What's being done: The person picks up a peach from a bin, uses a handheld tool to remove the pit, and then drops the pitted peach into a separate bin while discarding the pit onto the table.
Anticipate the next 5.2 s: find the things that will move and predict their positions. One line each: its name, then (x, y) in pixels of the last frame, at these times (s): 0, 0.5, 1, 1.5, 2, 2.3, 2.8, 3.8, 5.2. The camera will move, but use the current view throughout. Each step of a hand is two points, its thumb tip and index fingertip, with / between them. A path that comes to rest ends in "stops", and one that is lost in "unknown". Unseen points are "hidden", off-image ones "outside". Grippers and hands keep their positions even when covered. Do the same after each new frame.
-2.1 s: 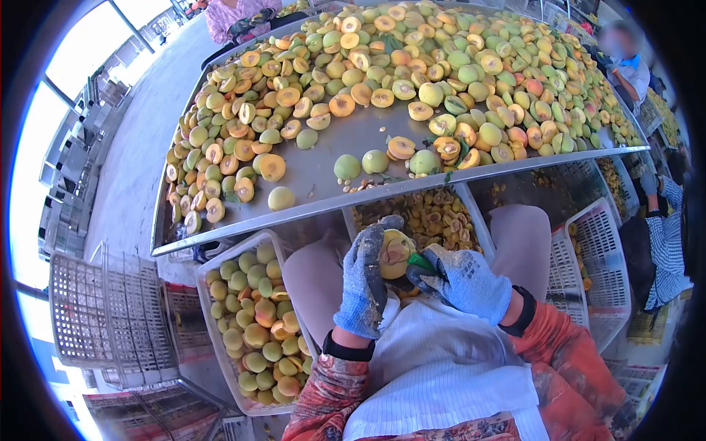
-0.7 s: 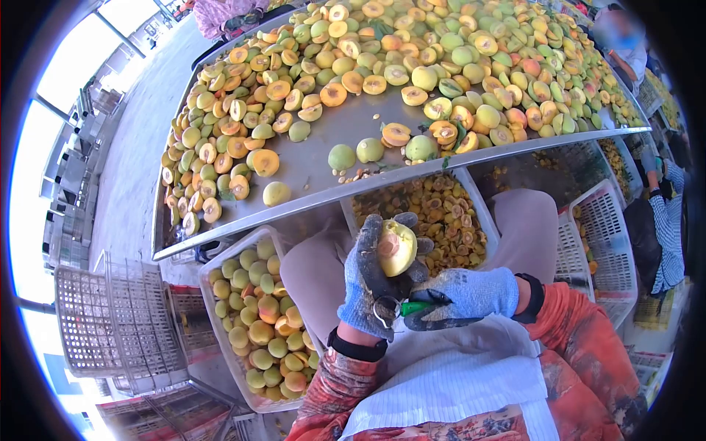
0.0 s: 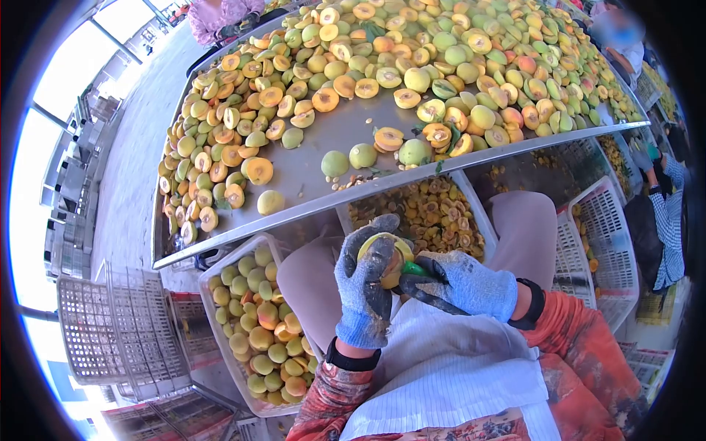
green-handled pitting tool: (411, 268) (409, 252) (406, 284) (402, 266) (403, 287) (380, 316) (395, 287) (385, 294) (431, 248)
yellow-green peach half: (386, 259) (392, 246) (384, 256) (380, 251) (379, 268) (349, 298) (370, 260) (362, 269) (384, 232)
left hand: (380, 243)/(386, 225) (375, 225)/(381, 213) (357, 243)/(355, 213) (359, 229)/(363, 213) (363, 238)/(368, 223) (331, 280)/(320, 256) (353, 256)/(347, 231) (347, 253)/(344, 234) (373, 204)/(391, 198)
right hand: (410, 287)/(413, 273) (429, 271)/(426, 234) (410, 308)/(416, 270) (407, 294)/(410, 268) (406, 316)/(402, 298) (371, 355)/(378, 329) (394, 325)/(397, 299) (380, 322)/(386, 314) (424, 278)/(417, 262)

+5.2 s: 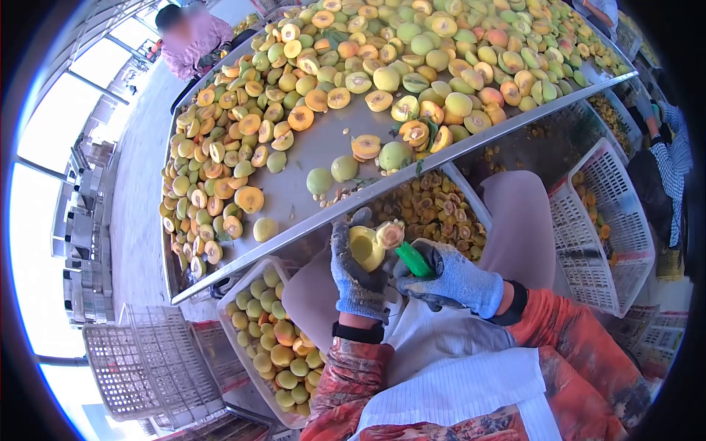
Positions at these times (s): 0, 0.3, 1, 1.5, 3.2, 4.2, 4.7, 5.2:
green-handled pitting tool: (411, 258) (432, 225) (430, 230) (421, 238) (387, 299) (407, 254) (425, 242) (451, 221)
yellow-green peach half: (364, 248) (359, 234) (365, 250) (386, 263) (358, 269) hidden hidden hidden
left hand: (348, 223)/(368, 213) (338, 221)/(351, 205) (348, 234)/(367, 216) (377, 241)/(381, 229) (320, 245)/(338, 235) (252, 337)/(236, 333) (261, 177)/(264, 167) (390, 109)/(378, 91)
right hand: (407, 290)/(401, 272) (438, 237)/(436, 211) (432, 244)/(436, 219) (424, 258)/(429, 237) (385, 325)/(383, 300) (403, 274)/(405, 265) (427, 260)/(427, 232) (459, 241)/(452, 215)

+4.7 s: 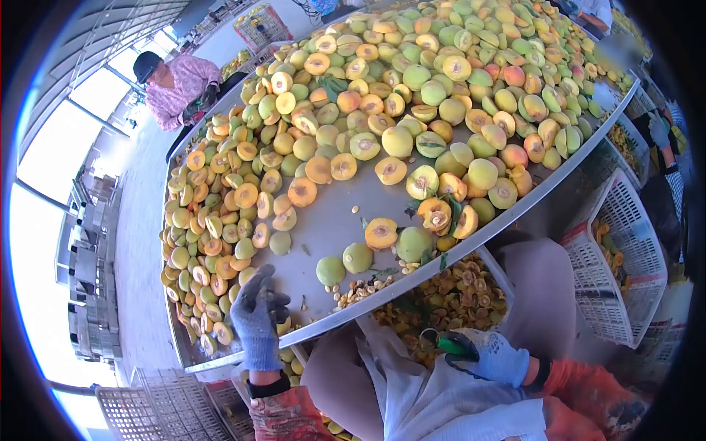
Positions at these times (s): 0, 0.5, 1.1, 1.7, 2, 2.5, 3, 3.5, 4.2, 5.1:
green-handled pitting tool: (450, 345) (477, 323) (412, 389) (395, 413) (394, 403) (395, 389) (405, 405) (403, 414) (444, 367) (414, 373)
orange peach half: (390, 171) (402, 177) (382, 383) (363, 410) (371, 398) (374, 383) (381, 394) (377, 397) (410, 330) (382, 377)
left hand: (267, 289)/(268, 274) (405, 184)/(389, 160) (353, 378)/(374, 349) (353, 406)/(357, 381) (360, 394)/(356, 376) (348, 379)/(358, 361) (360, 384)/(367, 370) (360, 383)/(378, 368) (382, 313)/(406, 293) (357, 368)/(377, 343)
right hand: (451, 364)/(452, 333) (485, 346)/(479, 315) (418, 408)/(420, 385) (401, 431)/(401, 408) (405, 415)/(397, 418) (409, 400)/(411, 383) (411, 423)/(409, 399) (411, 440)/(398, 428) (452, 389)/(437, 361) (423, 388)/(418, 360)

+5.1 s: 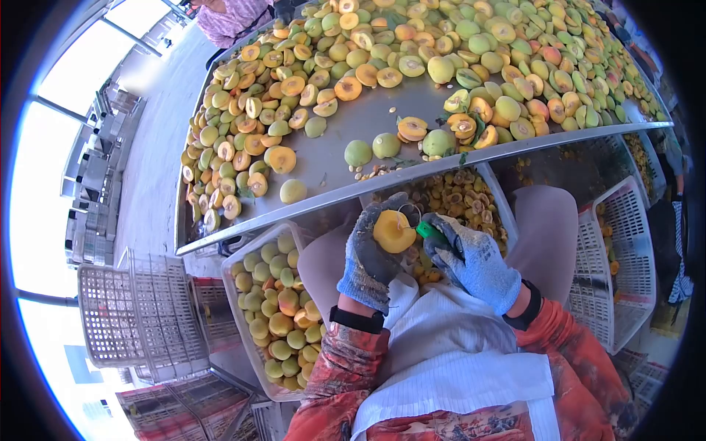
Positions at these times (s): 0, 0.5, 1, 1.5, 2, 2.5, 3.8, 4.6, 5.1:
green-handled pitting tool: (427, 230) (390, 271) (400, 262) (441, 240) (478, 218) (497, 204) (428, 248) (425, 278) (423, 254)
orange peach half: (394, 232) (364, 248) (280, 283) hidden hidden hidden hidden hidden hidden
pale yellow peach half: (457, 101) (457, 101) (457, 101) (457, 101) (457, 101) (449, 101) (382, 234) (406, 259) (404, 241)
left hand: (375, 209)/(396, 196) (337, 233)/(356, 220) (267, 268)/(275, 255) (309, 342)/(305, 330) (405, 107)/(402, 99) (453, 108)/(443, 88) (378, 213)/(385, 204) (412, 249)/(411, 229) (387, 223)/(399, 211)
right hand: (432, 252)/(433, 217) (399, 291)/(385, 257) (399, 293)/(391, 256) (441, 257)/(433, 238) (478, 237)/(470, 221) (493, 221)/(486, 201) (423, 271)/(423, 240) (429, 294)/(418, 281) (426, 270)/(432, 237)

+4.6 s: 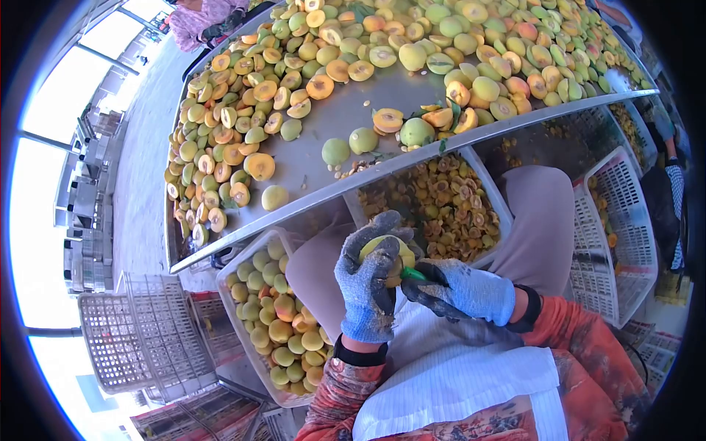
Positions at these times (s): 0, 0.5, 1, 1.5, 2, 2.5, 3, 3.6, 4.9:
green-handled pitting tool: (411, 275) (408, 250) (410, 268) (449, 240) (456, 201) (437, 206) (407, 244) (450, 234) (432, 238)
pale yellow peach half: (388, 258) (386, 238) (394, 233) (422, 206) (393, 193) (386, 207) (388, 220) (350, 204) hidden
left hand: (393, 247)/(391, 226) (367, 222)/(378, 208) (377, 217)/(377, 197) (403, 172)/(420, 171) (387, 184)/(392, 167) (359, 188)/(376, 181) (367, 197)/(385, 188) (323, 196)/(347, 188) (331, 372)/(318, 359)
right hand: (417, 291)/(405, 279) (412, 266)/(415, 232) (405, 298)/(393, 270) (454, 262)/(426, 253) (459, 202)/(446, 201) (441, 223)/(441, 207) (409, 269)/(401, 257) (448, 226)/(439, 234) (431, 237)/(426, 240)

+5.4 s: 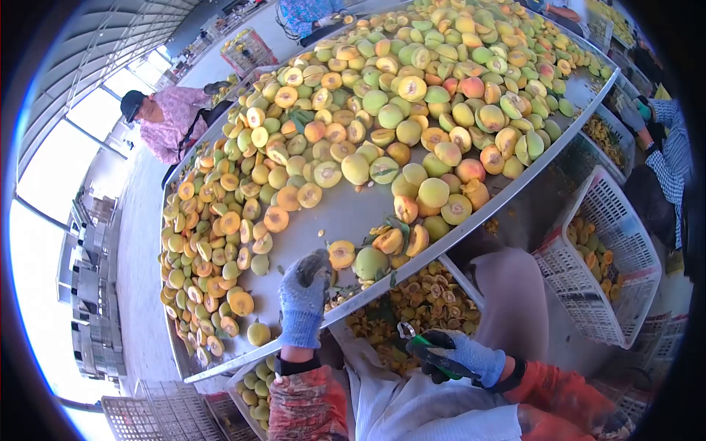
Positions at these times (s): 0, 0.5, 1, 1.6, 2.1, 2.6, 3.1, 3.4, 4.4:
green-handled pitting tool: (422, 343) (457, 312) (389, 364) (373, 389) (366, 405) (377, 412) (376, 405) (375, 407) (415, 338)
golden yellow peach half: (434, 192) (424, 172) (350, 349) (303, 382) (346, 397) (358, 409) (355, 389) (356, 389) (347, 356)
left hand: (324, 274)/(319, 258) (435, 202)/(419, 173) (332, 346)/(345, 326) (305, 385)/(298, 364) (317, 387)/(345, 375) (340, 399)/(351, 386) (339, 378)/(345, 368) (342, 380)/(345, 368) (326, 347)/(343, 332)
right hand: (422, 351)/(415, 351) (464, 324)/(450, 320) (394, 381)/(397, 357) (375, 404)/(372, 380) (368, 418)/(372, 401) (375, 426)/(380, 422) (391, 413)/(377, 393) (380, 426)/(373, 402) (414, 353)/(409, 338)

